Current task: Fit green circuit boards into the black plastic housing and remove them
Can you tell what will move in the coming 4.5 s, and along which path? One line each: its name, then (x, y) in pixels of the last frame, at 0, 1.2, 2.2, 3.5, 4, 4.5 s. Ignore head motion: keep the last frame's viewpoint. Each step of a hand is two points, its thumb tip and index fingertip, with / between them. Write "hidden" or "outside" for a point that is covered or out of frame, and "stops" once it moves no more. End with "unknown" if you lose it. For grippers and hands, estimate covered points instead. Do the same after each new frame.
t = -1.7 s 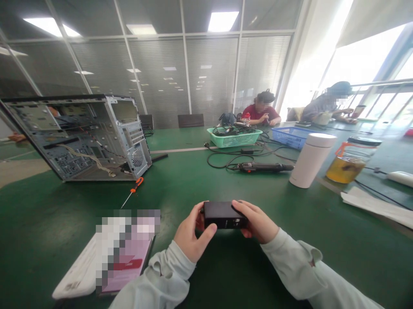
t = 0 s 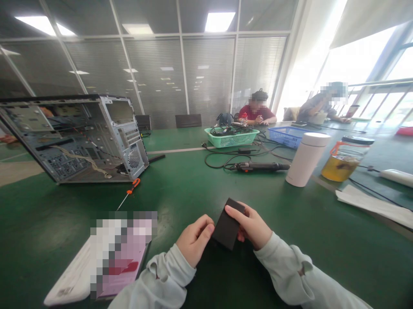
black plastic housing: (229, 225) (240, 223) (228, 203) hidden hidden hidden
green circuit board with display: hidden hidden (191, 213) (201, 214) (214, 223) (217, 233)
right hand: (226, 207)/(227, 208) (233, 199)/(232, 207) (227, 209)/(227, 206) unknown

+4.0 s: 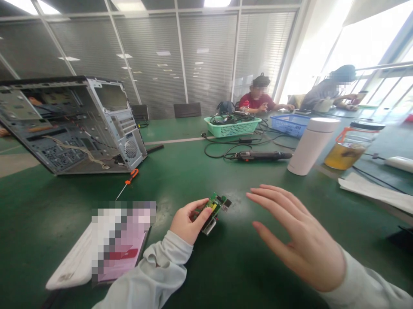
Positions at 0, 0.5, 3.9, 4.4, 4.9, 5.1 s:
black plastic housing: hidden hidden (407, 253) (348, 236) (313, 226) (226, 209)
green circuit board with display: (213, 212) (216, 221) hidden hidden (313, 218) (224, 206)
left hand: (210, 208)/(209, 201) (219, 217)/(212, 209) (201, 198)/(209, 204) (201, 198)/(209, 204) (206, 206)/(210, 203) (205, 213)/(204, 190)
right hand: (257, 215)/(245, 195) (213, 227)/(212, 214) unknown

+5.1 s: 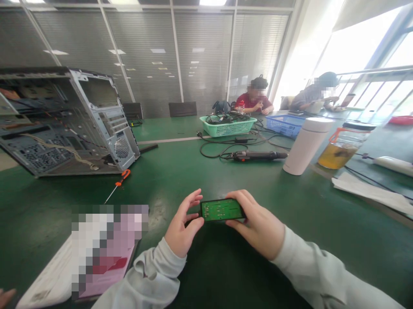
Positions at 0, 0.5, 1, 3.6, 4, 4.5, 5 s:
black plastic housing: (223, 212) (214, 210) (214, 222) (229, 196) (256, 207) hidden hidden
green circuit board with display: (221, 209) (212, 199) hidden (185, 202) (186, 202) (187, 204) (197, 208)
left hand: (201, 217)/(200, 193) (200, 209)/(199, 192) (189, 203)/(198, 226) (179, 198)/(197, 200) (179, 197)/(197, 199) (182, 198)/(200, 201) (188, 200)/(201, 205)
right hand: (230, 219)/(226, 203) (220, 213)/(224, 200) (225, 202)/(224, 225) (237, 194)/(222, 206) (261, 215)/(265, 204) unknown

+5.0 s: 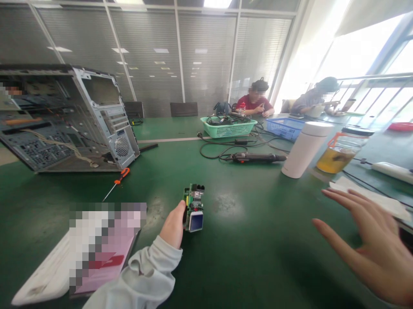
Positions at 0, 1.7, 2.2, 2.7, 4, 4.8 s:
black plastic housing: hidden (400, 249) (343, 233) (305, 222) (213, 217) (222, 216)
green circuit board with display: (195, 208) hidden hidden (302, 216) (211, 204) (220, 214)
left hand: (186, 199)/(199, 205) (195, 213)/(198, 199) (195, 213)/(200, 201) (197, 215)/(203, 207) (192, 203)/(198, 202) (210, 223)/(202, 215)

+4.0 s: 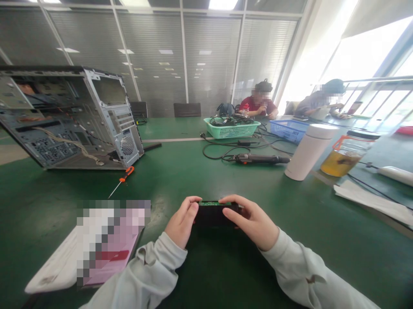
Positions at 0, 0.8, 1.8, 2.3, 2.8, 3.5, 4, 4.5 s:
black plastic housing: (216, 216) (225, 215) (224, 255) (222, 221) (233, 195) (282, 212) (384, 248) (384, 248)
green circuit board with display: (214, 203) (223, 213) (218, 230) (183, 196) (183, 197) (186, 198) (193, 203) (214, 211)
left hand: (196, 202)/(201, 202) (214, 222)/(205, 213) (214, 223)/(215, 240) (179, 194)/(194, 197) (180, 194)/(196, 197) (180, 194)/(197, 199) (189, 195)/(207, 207) (212, 222)/(209, 205)
right hand: (224, 208)/(221, 204) (222, 223)/(227, 201) (222, 221)/(214, 215) (222, 209)/(224, 215) (240, 193)/(223, 202) unknown

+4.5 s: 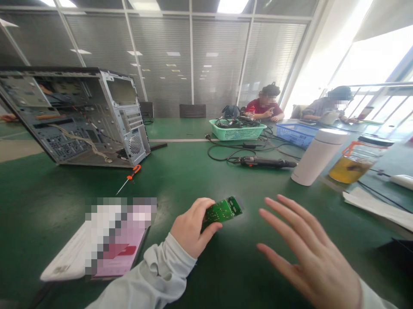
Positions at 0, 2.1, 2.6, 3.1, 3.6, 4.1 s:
black plastic housing: (399, 256) hidden (221, 217) (214, 215) (223, 208) (230, 214)
left hand: (219, 222)/(216, 206) (208, 218)/(217, 209) (214, 228)/(212, 197) unknown

